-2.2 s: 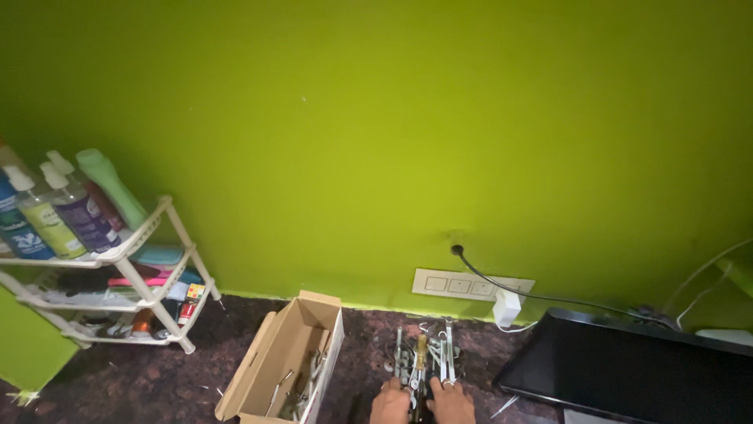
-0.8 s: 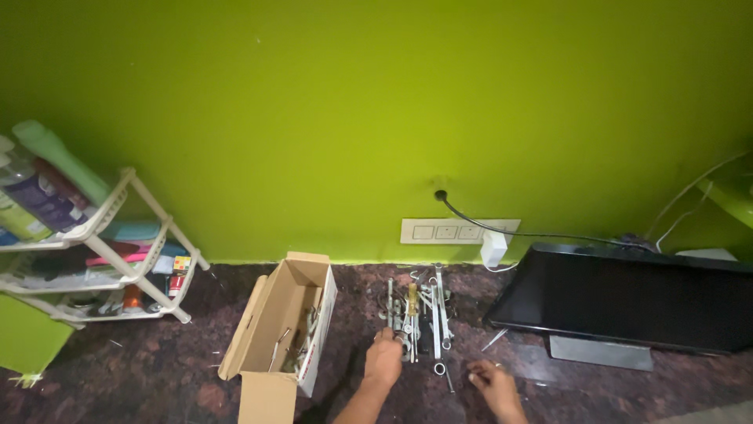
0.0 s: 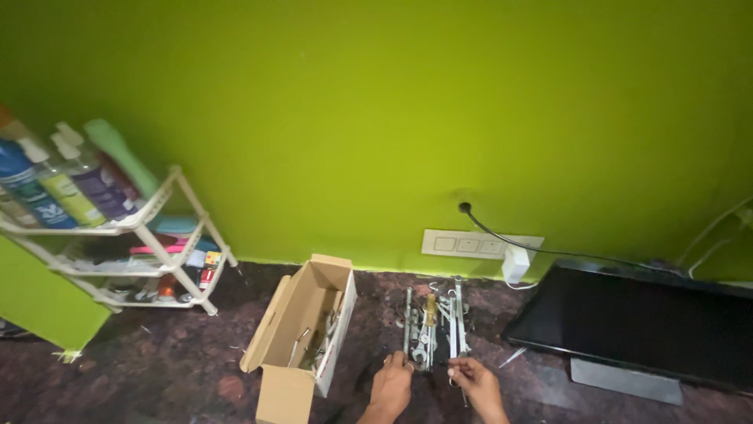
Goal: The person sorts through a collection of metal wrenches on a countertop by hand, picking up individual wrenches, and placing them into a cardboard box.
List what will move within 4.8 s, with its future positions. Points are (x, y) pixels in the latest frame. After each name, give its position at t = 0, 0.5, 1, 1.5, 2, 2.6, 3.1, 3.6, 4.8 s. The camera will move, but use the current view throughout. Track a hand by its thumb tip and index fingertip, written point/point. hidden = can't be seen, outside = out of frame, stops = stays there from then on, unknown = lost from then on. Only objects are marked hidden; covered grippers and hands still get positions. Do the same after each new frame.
small dark bolt: (464, 397) (464, 397) (464, 397) (468, 386) (466, 370) (445, 341) (443, 345) (430, 337) hidden
left hand: (404, 377)/(411, 371) (410, 371)/(407, 358) (408, 376)/(413, 363) (401, 377)/(410, 367) (430, 354)/(434, 335) (437, 350)/(437, 344) (441, 349)/(444, 349) (428, 342)/(432, 352) (407, 352)/(410, 353)
right hand: (448, 368)/(448, 358) (358, 361)/(360, 350) (360, 339)/(362, 329) (462, 394)/(472, 384) (465, 365)/(460, 361) (458, 342)/(454, 337) (447, 346)/(445, 341) (431, 330)/(432, 326) (373, 341)/(374, 345)

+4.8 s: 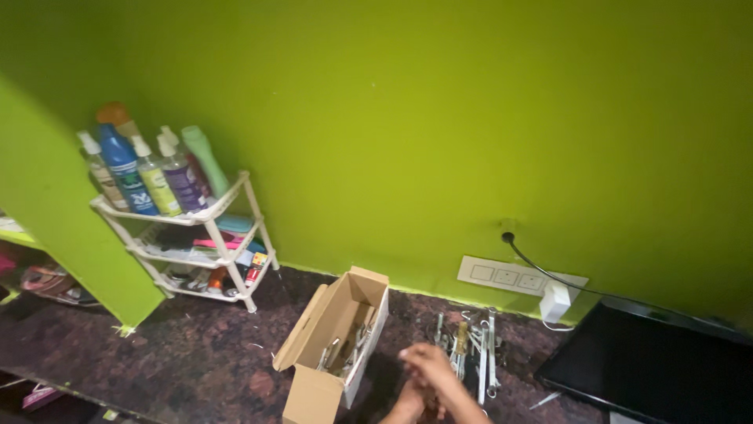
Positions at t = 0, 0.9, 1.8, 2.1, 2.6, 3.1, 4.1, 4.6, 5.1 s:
long silver ring wrench: (492, 352) (496, 348) (502, 360) (502, 366) (484, 368) (484, 367) (492, 369) (491, 375) (485, 402)
left hand: (435, 373)/(438, 375) (472, 402)/(473, 404) (457, 362)/(459, 367) (455, 336)/(460, 332) (452, 319)/(459, 310) (452, 320)/(459, 315) (445, 328)/(449, 325) (444, 331)/(443, 336) (431, 400)/(438, 398)
right hand: (403, 356)/(403, 360) (480, 381)/(496, 375) (497, 380)/(501, 374) (505, 396)/(505, 388) (508, 401)/(504, 392) (518, 399)/(512, 387) (529, 395)/(519, 385) (527, 391)/(515, 383) (525, 386)/(510, 380)

